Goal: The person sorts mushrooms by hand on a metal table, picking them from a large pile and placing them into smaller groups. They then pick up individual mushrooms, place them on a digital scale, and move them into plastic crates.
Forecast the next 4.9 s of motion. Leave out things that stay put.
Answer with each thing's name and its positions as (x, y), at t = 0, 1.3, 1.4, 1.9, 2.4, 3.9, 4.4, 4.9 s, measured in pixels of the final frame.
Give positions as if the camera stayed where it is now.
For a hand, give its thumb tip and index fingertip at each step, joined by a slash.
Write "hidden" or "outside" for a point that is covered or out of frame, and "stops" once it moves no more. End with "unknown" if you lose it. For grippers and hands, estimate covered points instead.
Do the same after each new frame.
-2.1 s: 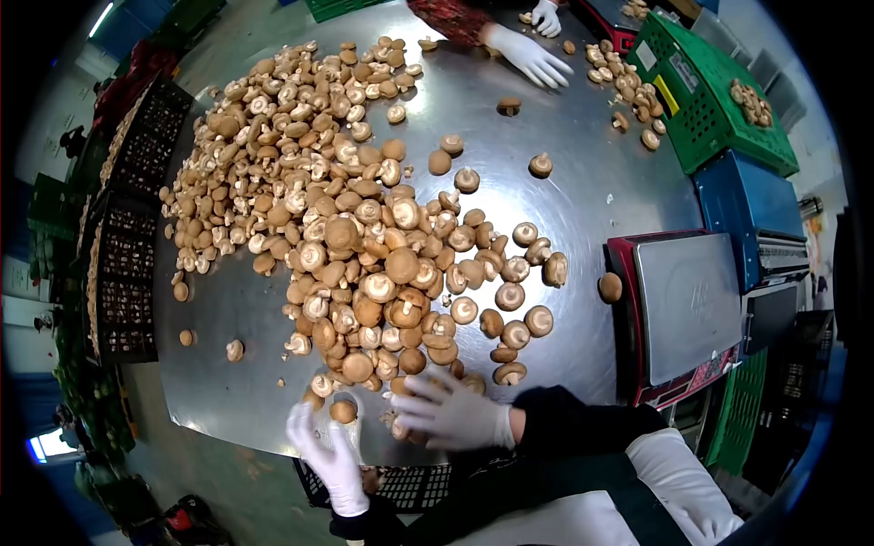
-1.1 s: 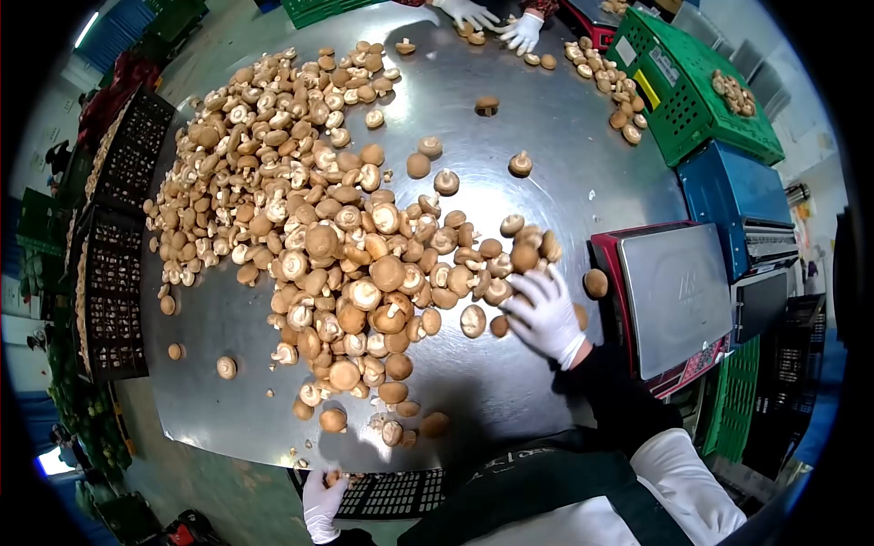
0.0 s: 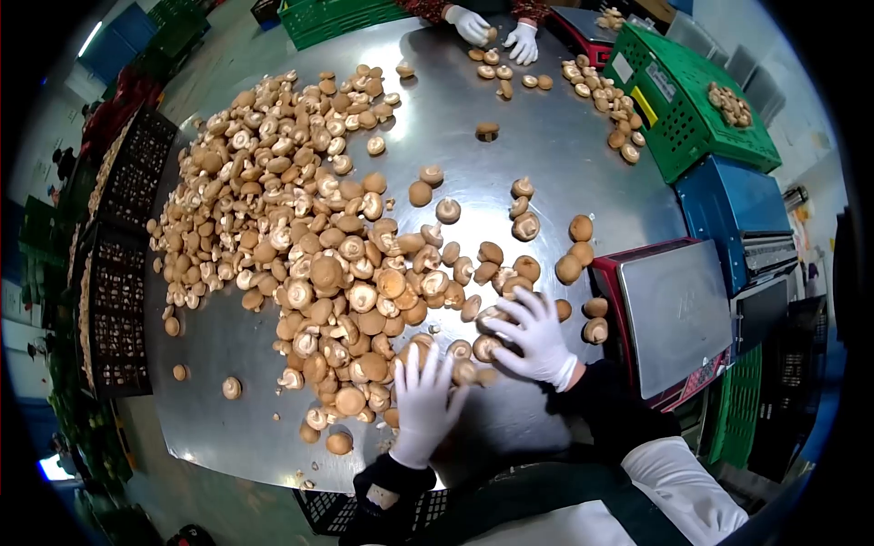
left hand: (463, 386)/(453, 359) (466, 469)/(443, 445) (469, 461)/(450, 437) (404, 379)/(399, 364) (394, 346)/(378, 332) (315, 479)/(286, 466) (369, 438)/(360, 425) (385, 418)/(384, 407)
right hand: (497, 347)/(488, 324) (451, 387)/(441, 366) (496, 351)/(484, 330) (562, 459)/(562, 427) (503, 413)/(491, 390) (494, 400)/(497, 388) (451, 446)/(441, 438) (449, 470)/(434, 462)

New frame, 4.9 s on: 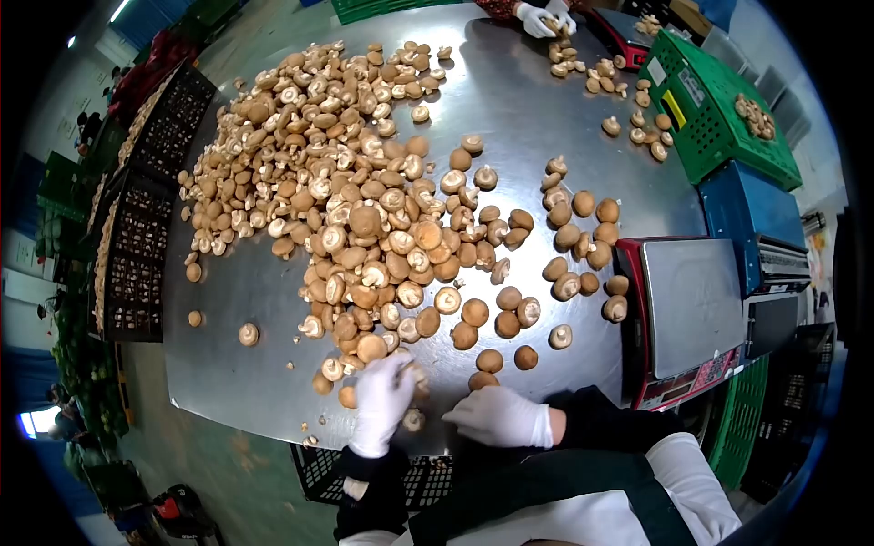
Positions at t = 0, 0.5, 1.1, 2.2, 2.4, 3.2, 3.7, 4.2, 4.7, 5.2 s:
round brown shiitake mushroom: hidden (480, 359) (469, 391) (693, 320) (693, 320) (589, 304) (589, 287) stops
brown shiitake mushroom: (526, 358) (526, 358) (526, 358) (526, 358) (526, 358) (526, 358) (659, 321) (691, 327) (691, 327) (655, 322)
left hand: (407, 369)/(407, 358) (340, 453)/(326, 446) (412, 460)/(378, 416) (455, 444)/(396, 393) (438, 442)/(397, 396) unknown
right hand: (464, 430)/(450, 420) (491, 366)/(470, 342) (473, 406)/(461, 379) (736, 328)/(749, 312) (718, 326)/(727, 311) (565, 348)/(562, 320) (664, 324)/(661, 305) (722, 336)/(740, 311) (703, 331)/(715, 308) (650, 325)/(654, 305)

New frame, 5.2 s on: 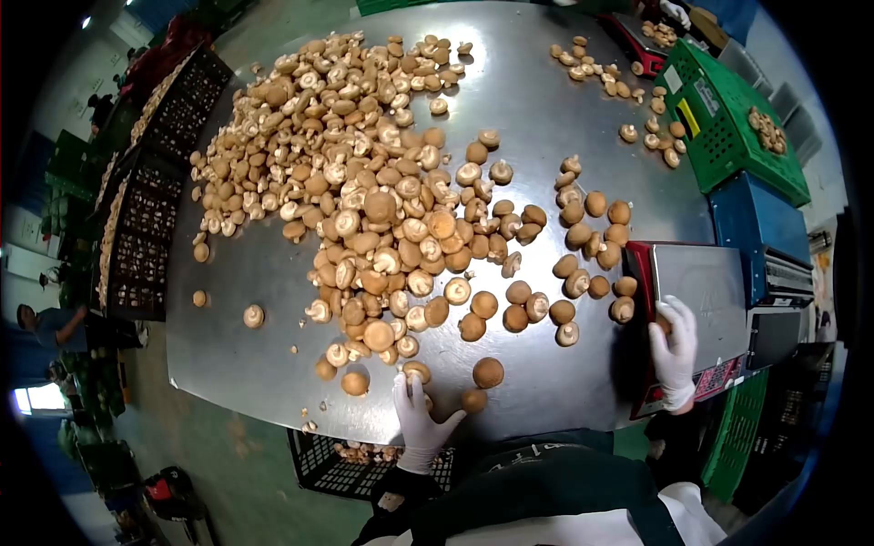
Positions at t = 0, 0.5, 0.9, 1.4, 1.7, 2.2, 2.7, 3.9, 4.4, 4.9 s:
brown shiitake mushroom: (661, 325) (614, 293) (614, 293) hidden hidden hidden hidden hidden hidden hidden
white-stemmed shiitake mushroom: (567, 333) (567, 333) (567, 333) (603, 288) hidden hidden hidden hidden hidden hidden
left hand: (463, 413)/(414, 375) (437, 402)/(409, 369) (486, 354)/(474, 319) (556, 301)/(533, 246) (540, 360)/(520, 293) (565, 320)/(565, 264) (546, 279)/(549, 263) (315, 464)/(317, 467) (308, 466)/(308, 467) (263, 434)/(273, 435)
right hand: (656, 327)/(661, 307) (535, 406)/(526, 379) (497, 371)/(489, 356) (594, 303)/(608, 280) (589, 321)/(631, 296) (589, 304)/(614, 277) (526, 348)/(567, 302) (475, 225)/(484, 215) (496, 229)/(501, 226) (397, 430)/(389, 425)

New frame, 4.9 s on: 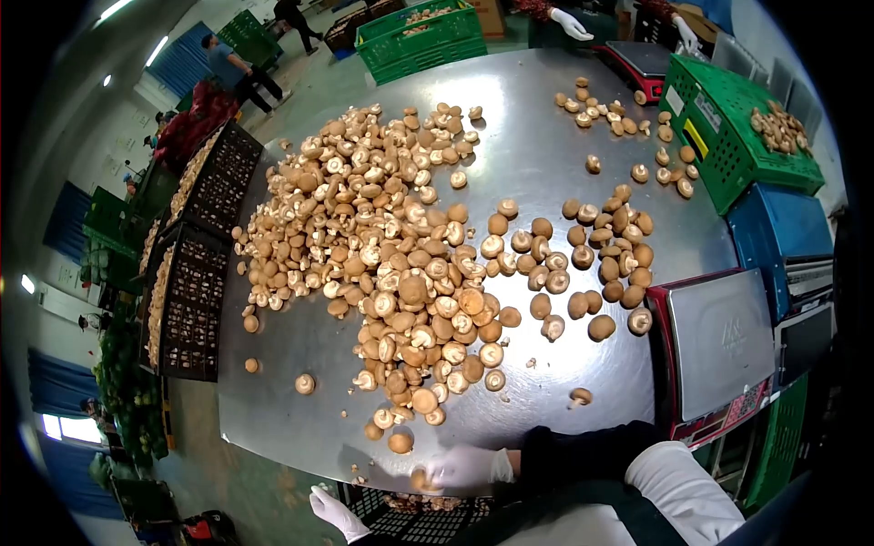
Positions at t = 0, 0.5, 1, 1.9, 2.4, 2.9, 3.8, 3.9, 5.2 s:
left hand: (314, 486)/(323, 487) (403, 394)/(378, 377) (517, 434)/(505, 408) (434, 360)/(419, 336) (343, 493)/(310, 488) (372, 458)/(349, 444) (506, 353)/(500, 343) (514, 346)/(508, 331) (515, 328)/(518, 324)
right hand: (436, 482)/(429, 478) (447, 372)/(428, 336) (537, 340)/(531, 323) (573, 384)/(569, 363) (534, 403)/(530, 396) (457, 488)/(440, 466) (532, 481)/(514, 478) (532, 479)/(517, 478) (502, 463)/(487, 453)

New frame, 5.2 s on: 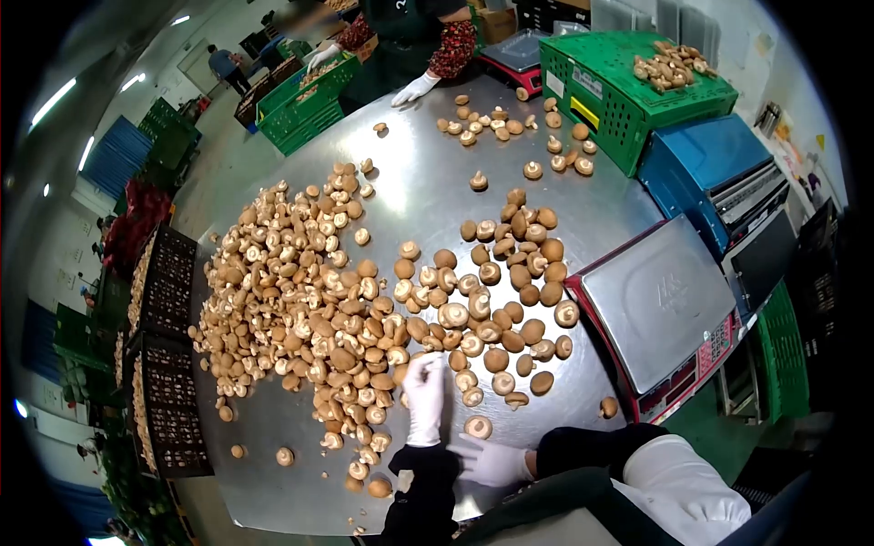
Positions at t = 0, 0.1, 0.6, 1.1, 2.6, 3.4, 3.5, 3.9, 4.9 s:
small shiitake mushroom: hidden hidden hidden hidden (480, 470) (420, 504) (437, 494) (471, 471) (471, 471)
left hand: (439, 360)/(441, 356) (456, 357)/(452, 346) (440, 353)/(434, 349) (437, 476)/(429, 474) (370, 488)/(353, 486) (333, 520)/(329, 514) (333, 525)/(328, 520) (341, 529)/(342, 524) unknown
right hand: (475, 483)/(457, 477) (469, 461)/(453, 452) (478, 367)/(468, 359) (475, 266)/(471, 249) (417, 319)/(414, 311) (424, 501)/(397, 497) (446, 513)/(423, 511) (558, 442)/(554, 420) unknown

